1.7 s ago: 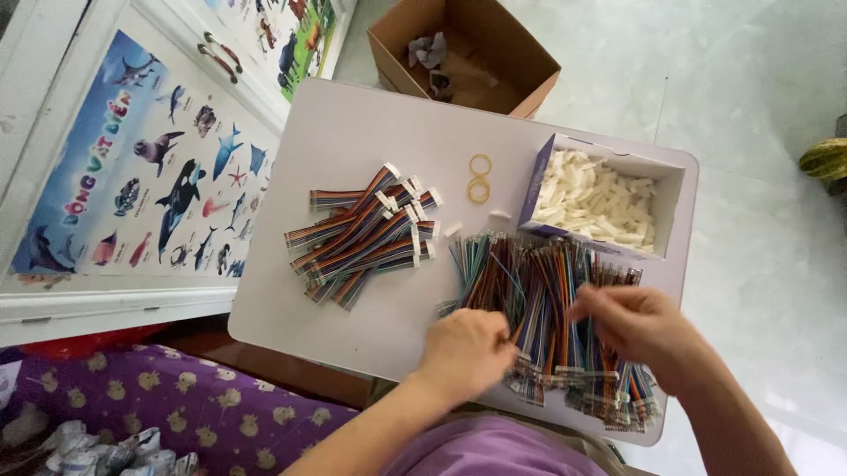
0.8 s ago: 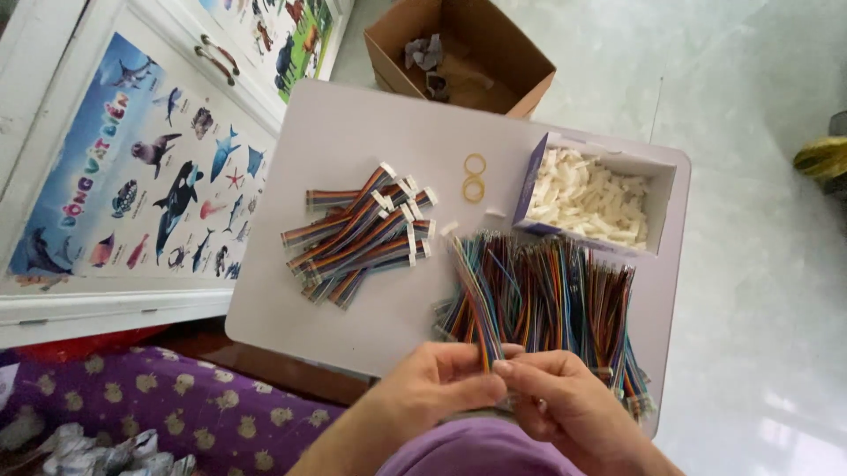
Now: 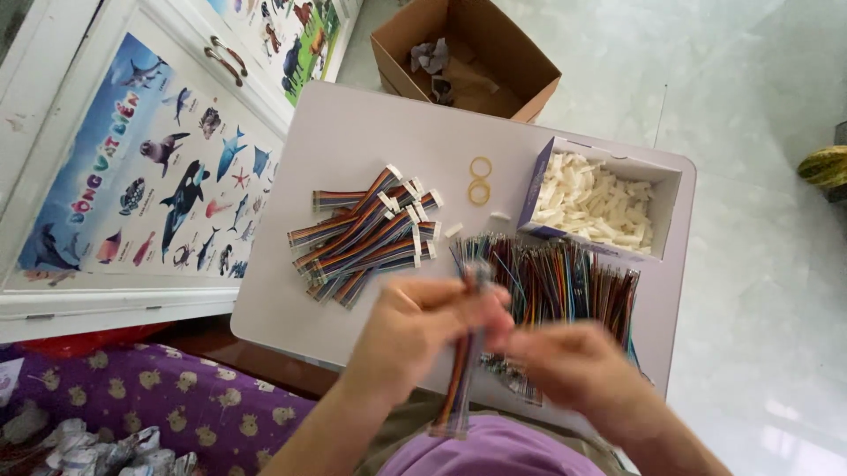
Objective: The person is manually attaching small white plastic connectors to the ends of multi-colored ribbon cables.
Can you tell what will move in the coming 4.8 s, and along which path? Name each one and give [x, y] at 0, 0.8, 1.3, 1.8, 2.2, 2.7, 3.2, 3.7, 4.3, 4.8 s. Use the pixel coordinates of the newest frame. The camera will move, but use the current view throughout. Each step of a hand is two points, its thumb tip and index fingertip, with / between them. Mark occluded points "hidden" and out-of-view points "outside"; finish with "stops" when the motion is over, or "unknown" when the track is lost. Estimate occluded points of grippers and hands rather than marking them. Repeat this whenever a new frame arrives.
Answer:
multi-colored ribbon cable: [464, 354] [471, 381] [461, 383] [462, 373] [462, 393] [456, 378] [447, 388] [439, 384] [438, 383] [430, 387]
small white plastic connector: hidden hidden hidden hidden hidden hidden hidden [499, 316] [490, 348] [505, 359]
handful of white plastic connectors: hidden hidden hidden hidden hidden hidden [538, 341] [535, 349] [529, 344] [545, 380]
left hand: [485, 300]/[498, 301] [502, 338]/[516, 343] [499, 338]/[510, 347] [496, 332]/[504, 348] [506, 348]/[518, 357] [486, 325]/[503, 339] [486, 353]/[496, 364] [476, 341]/[490, 352] [493, 370]/[503, 376] [482, 370]/[481, 386]
right hand: [518, 345]/[497, 357] [540, 289]/[503, 313] [540, 288]/[507, 336] [535, 291]/[504, 318] [501, 305]/[473, 313] [510, 290]/[476, 313] [526, 317]/[501, 307] [521, 310]/[493, 306] [509, 353]/[480, 338] [521, 353]/[501, 344]

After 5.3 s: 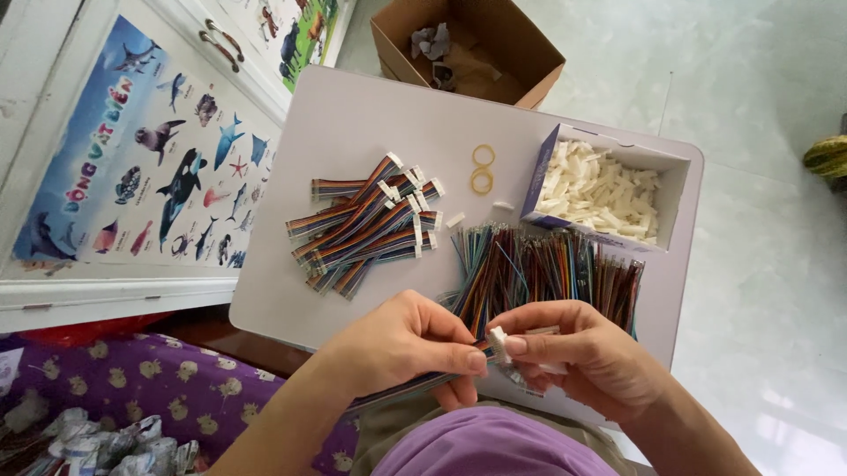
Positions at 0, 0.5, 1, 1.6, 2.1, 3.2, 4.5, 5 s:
multi-colored ribbon cable: [421, 379] [421, 376] [422, 373] [431, 347] [385, 270] [375, 255] stops
multi-colored ribbon cable: hidden hidden hidden hidden hidden [504, 286] [484, 382] [463, 367]
small white plastic connector: [499, 344] [495, 340] [489, 324] [493, 320] [449, 237] [415, 218] stops
handful of white plastic connectors: [548, 357] [542, 331] [537, 330] [538, 321] hidden hidden hidden hidden
left hand: [478, 359]/[475, 375] [480, 361]/[477, 370] [483, 339]/[485, 352] [478, 335]/[471, 352] [435, 255]/[436, 253] [528, 345]/[543, 336] [524, 331]/[533, 339] [497, 310]/[513, 329]
right hand: [514, 340]/[495, 331] [505, 339]/[492, 329] [498, 332]/[489, 326] [502, 322]/[494, 317] [570, 282]/[560, 297] [533, 357]/[529, 377] [528, 286]/[504, 307] [532, 283]/[495, 292]

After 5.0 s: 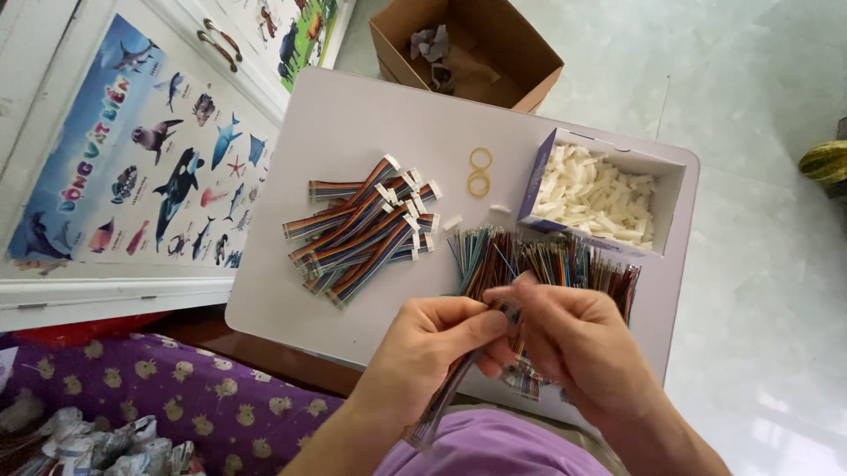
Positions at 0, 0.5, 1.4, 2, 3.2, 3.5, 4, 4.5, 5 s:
multi-colored ribbon cable: [459, 373] [445, 383] [435, 402] [433, 399] [422, 375] [424, 378] [429, 366] [437, 356] [428, 359]
small white plastic connector: hidden hidden [524, 364] [521, 364] [501, 353] [502, 349] [502, 338] [501, 322] [500, 323]
handful of white plastic connectors: hidden [547, 362] hidden hidden [558, 359] [560, 354] [556, 346] [554, 333] hidden
left hand: [494, 316]/[509, 334] [490, 342]/[500, 357] [497, 384]/[499, 399] [502, 381]/[495, 394] [493, 367]/[490, 374] [486, 349]/[491, 363] [485, 356]/[482, 373] [493, 342]/[492, 351] [492, 343]/[478, 361]
right hand: [529, 289]/[492, 298] [538, 313]/[508, 316] [537, 355]/[514, 353] [537, 357]/[513, 344] [508, 360]/[497, 351] [515, 355]/[503, 347] [509, 343]/[499, 338] [513, 328]/[503, 322] [509, 326]/[497, 321]

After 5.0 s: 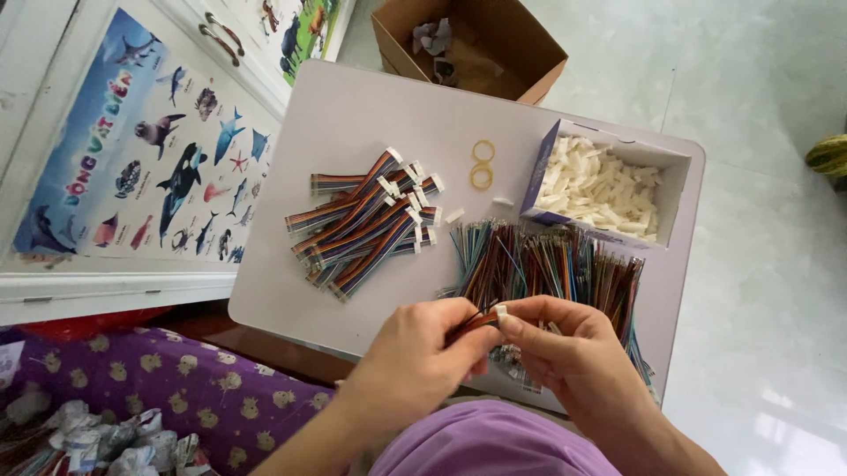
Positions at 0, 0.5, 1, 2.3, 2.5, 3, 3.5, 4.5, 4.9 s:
multi-colored ribbon cable: [430, 350] [438, 348] [438, 352] [379, 244] stops
multi-colored ribbon cable: hidden hidden hidden [487, 285] [491, 287] [504, 304] [490, 298] [482, 375] [466, 367]
small white plastic connector: [502, 315] [505, 325] [512, 328] [439, 226] stops
left hand: [494, 334]/[479, 353] [467, 310]/[474, 295] [467, 323]/[469, 327] [479, 336]/[461, 334] [479, 330]/[474, 344] [456, 283]/[482, 305] [500, 308]/[514, 313] [521, 329]/[528, 342] [512, 316]/[525, 327]
right hand: [511, 318]/[499, 313] [514, 324]/[501, 317] [523, 321]/[503, 314] [547, 316]/[544, 330] [526, 327]/[520, 353] [517, 361]/[509, 387] [499, 377]/[502, 401] [546, 285]/[528, 314] [533, 290]/[506, 302]

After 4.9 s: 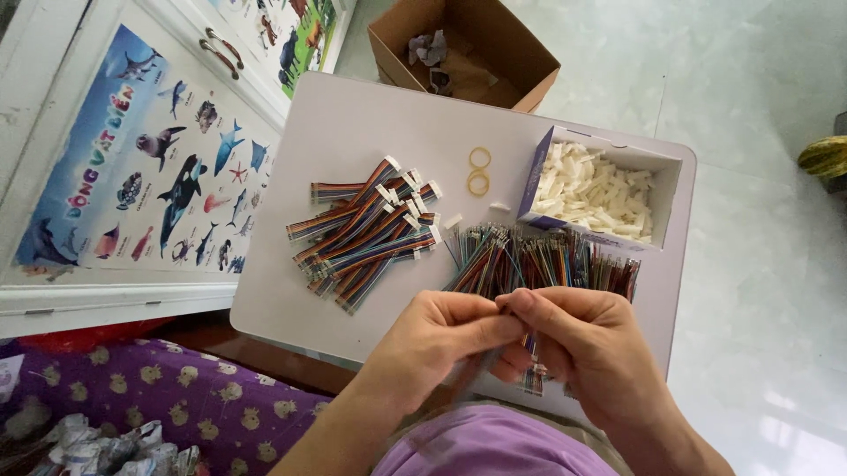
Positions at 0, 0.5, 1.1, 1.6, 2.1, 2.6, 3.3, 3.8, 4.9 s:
multi-colored ribbon cable: [466, 373] [447, 390] [447, 386] [425, 388] [423, 384] [422, 386] [420, 381] [416, 392] [407, 291]
small white plastic connector: hidden hidden [509, 342] [511, 355] [511, 351] [510, 360] [502, 360] [491, 351] [474, 261]
left hand: [510, 321]/[523, 332] [495, 354]/[502, 362] [505, 373]/[514, 379] [489, 365]/[490, 377] [493, 363]/[488, 378] [488, 368]/[485, 381] [487, 370]/[487, 378] [489, 369]/[489, 378] [456, 282]/[457, 274]
right hand: [530, 296]/[504, 308] [535, 324]/[515, 309] [526, 347]/[499, 322] [530, 349]/[503, 347] [528, 345]/[505, 340] [524, 361]/[505, 354] [519, 360]/[502, 353] [506, 357]/[495, 349] [543, 301]/[531, 297]

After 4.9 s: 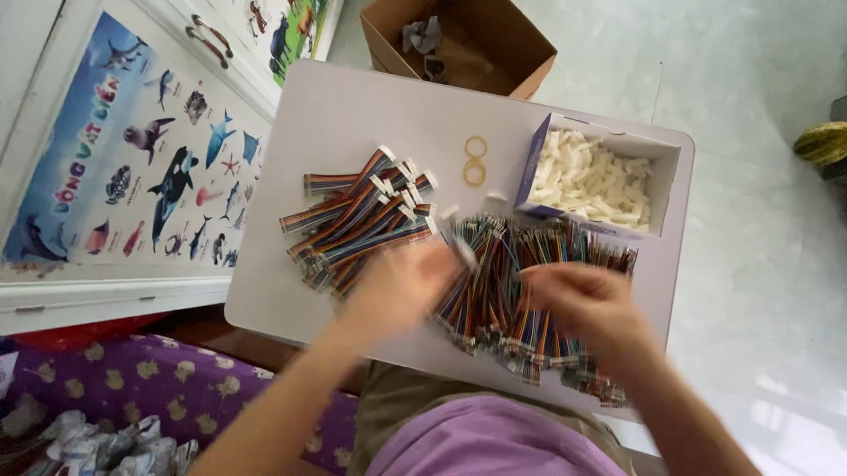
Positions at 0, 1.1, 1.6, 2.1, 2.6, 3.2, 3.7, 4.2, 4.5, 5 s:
multi-colored ribbon cable: [397, 284] [378, 251] stops
multi-colored ribbon cable: hidden [546, 290] [506, 278] [494, 274] [482, 284] [495, 361] [493, 382] [488, 384] [484, 384] [465, 358]
small white plastic connector: [464, 253] [430, 231] stops
left hand: [448, 274]/[449, 266] [536, 353]/[524, 303] [532, 324]/[547, 329] [530, 332]/[548, 327] [474, 257]/[500, 262] [517, 305]/[532, 308] [530, 330]/[540, 338] [527, 339]/[535, 348] [519, 335]/[530, 343] [502, 311]/[514, 323]
right hand: [536, 291]/[523, 288] [557, 354]/[552, 377] [523, 363]/[524, 388] [527, 351]/[524, 371] [521, 361]/[519, 378] [566, 296]/[528, 301] [536, 284]/[510, 304] [536, 287]/[516, 305] [532, 289]/[495, 309] [526, 278]/[492, 287]

